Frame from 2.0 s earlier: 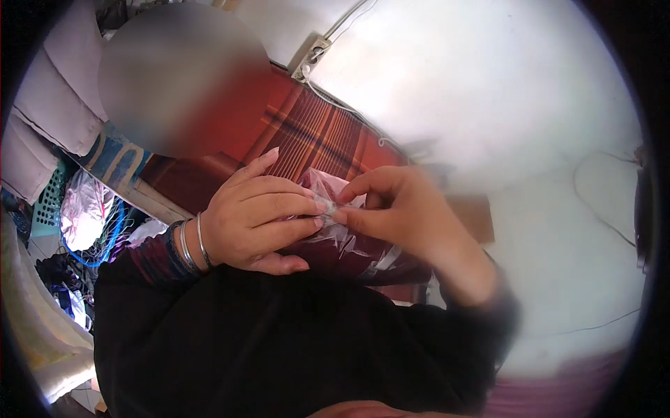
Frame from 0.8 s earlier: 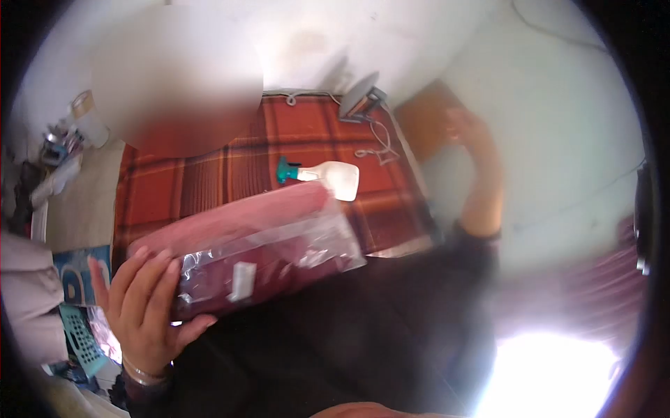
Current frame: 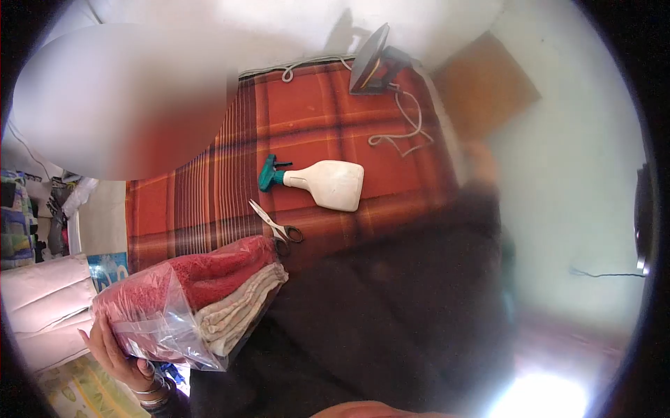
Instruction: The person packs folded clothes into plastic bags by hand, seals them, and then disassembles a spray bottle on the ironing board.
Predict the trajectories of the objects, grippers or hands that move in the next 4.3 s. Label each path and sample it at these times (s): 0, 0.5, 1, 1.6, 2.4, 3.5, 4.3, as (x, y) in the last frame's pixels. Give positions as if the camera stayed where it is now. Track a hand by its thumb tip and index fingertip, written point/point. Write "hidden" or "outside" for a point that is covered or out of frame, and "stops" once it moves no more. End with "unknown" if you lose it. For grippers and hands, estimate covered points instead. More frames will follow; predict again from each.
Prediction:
plastic bag of folded maroon clothes: (192, 303) (170, 306) (130, 344) (132, 340) (138, 336) (194, 278) (131, 272)
left hand: (144, 358)/(100, 316) (144, 358)/(108, 322) (143, 366)/(109, 345) (141, 367)/(107, 344) (132, 369)/(84, 330) (175, 331)/(188, 318) (125, 345)/(130, 332)
right hand: (466, 145)/(465, 144) (418, 115)/(404, 98) (97, 373)/(108, 346) (110, 353)/(130, 332) (181, 370)/(152, 322) (208, 270)/(214, 263) (121, 278)/(127, 272)

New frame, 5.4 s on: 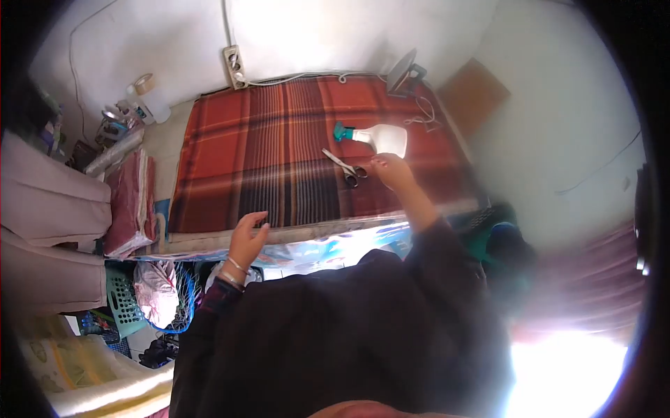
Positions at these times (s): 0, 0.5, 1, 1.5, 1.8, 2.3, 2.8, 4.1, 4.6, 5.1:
black-handled scissors: (345, 168) (334, 161) (312, 176) (193, 141) (169, 124) stops
white spray bottle body: (385, 139) (385, 139) (385, 139) (385, 139) (385, 139) (385, 139) (390, 143) (364, 179) (371, 210) (303, 179)
teal spray head with tube: (342, 133) (342, 133) (342, 133) (342, 133) (342, 133) (342, 133) (344, 138) (416, 147) (411, 158) (346, 143)
left hand: (264, 227)/(261, 211) (305, 225)/(293, 203) (206, 220)/(192, 206) (199, 223)/(186, 209) (202, 223)/(191, 210) (205, 226)/(194, 210) (202, 226)/(192, 209) (335, 178)/(349, 168) (347, 191)/(364, 194) (278, 185)/(297, 181)
right hand: (370, 162)/(372, 160) (340, 179)/(346, 167) (320, 182)/(319, 173) (186, 138)/(186, 133) (176, 117)/(184, 107) (261, 96)/(263, 89) (359, 144)/(358, 133) (391, 163)/(386, 156) (398, 182)/(392, 179) (322, 160)/(317, 133)

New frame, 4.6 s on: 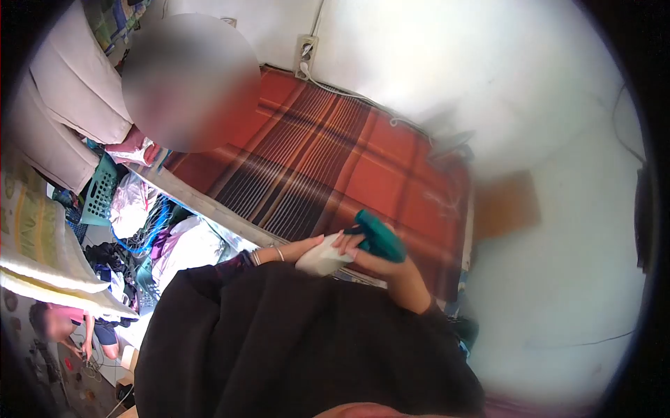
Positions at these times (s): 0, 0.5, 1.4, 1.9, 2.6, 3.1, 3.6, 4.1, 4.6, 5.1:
white spray bottle body: (322, 257) (274, 193) (204, 169) (221, 134) (216, 120) (218, 128) (227, 133) (234, 140) (229, 136) (221, 128)
teal spray head with tube: (378, 235) (324, 188) (222, 133) (296, 100) (354, 142) (352, 177) stops
large white labelled bottle: (223, 49) (223, 49) (223, 49) (223, 49) (223, 49) (223, 49) (223, 49) (223, 49) (224, 48) (240, 38)
left hand: (319, 226)/(336, 238) (260, 185)/(282, 191) (212, 168)/(228, 170) (226, 145)/(233, 125) (220, 133)/(223, 116) (217, 140)/(217, 124) (213, 142)/(215, 125) (214, 152)/(217, 128) (209, 146)/(215, 127) (212, 138)/(214, 121)
right hand: (354, 250)/(350, 243) (292, 188)/(307, 160) (200, 142)/(209, 138) (270, 103)/(286, 93) (352, 127)/(336, 141) (312, 174)/(318, 192) (222, 31)/(232, 24) (206, 20)/(212, 12) (217, 28)/(231, 20) (242, 18)/(254, 15)

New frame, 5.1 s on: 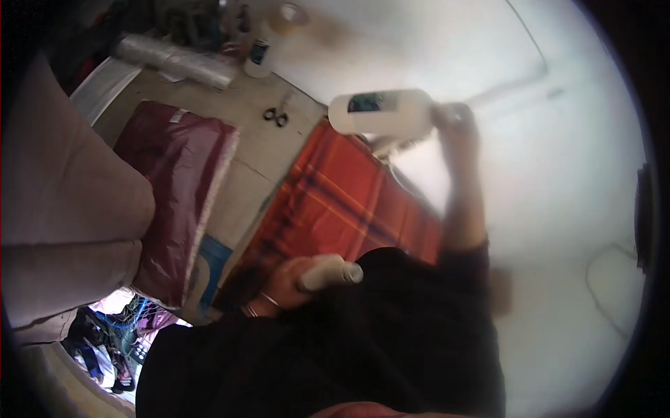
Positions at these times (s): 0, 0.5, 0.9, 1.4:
white spray bottle body: (328, 274) (340, 296) (361, 323) (363, 323)
large white labelled bottle: (381, 113) (440, 339) (440, 341) (436, 335)
left hand: (319, 291)/(319, 261) (338, 312)/(336, 286) (360, 337)/(355, 317) (363, 336)/(354, 322)
right hand: (432, 109)/(441, 110) (468, 337)/(474, 331) (471, 344)/(480, 335) (465, 341)/(474, 336)

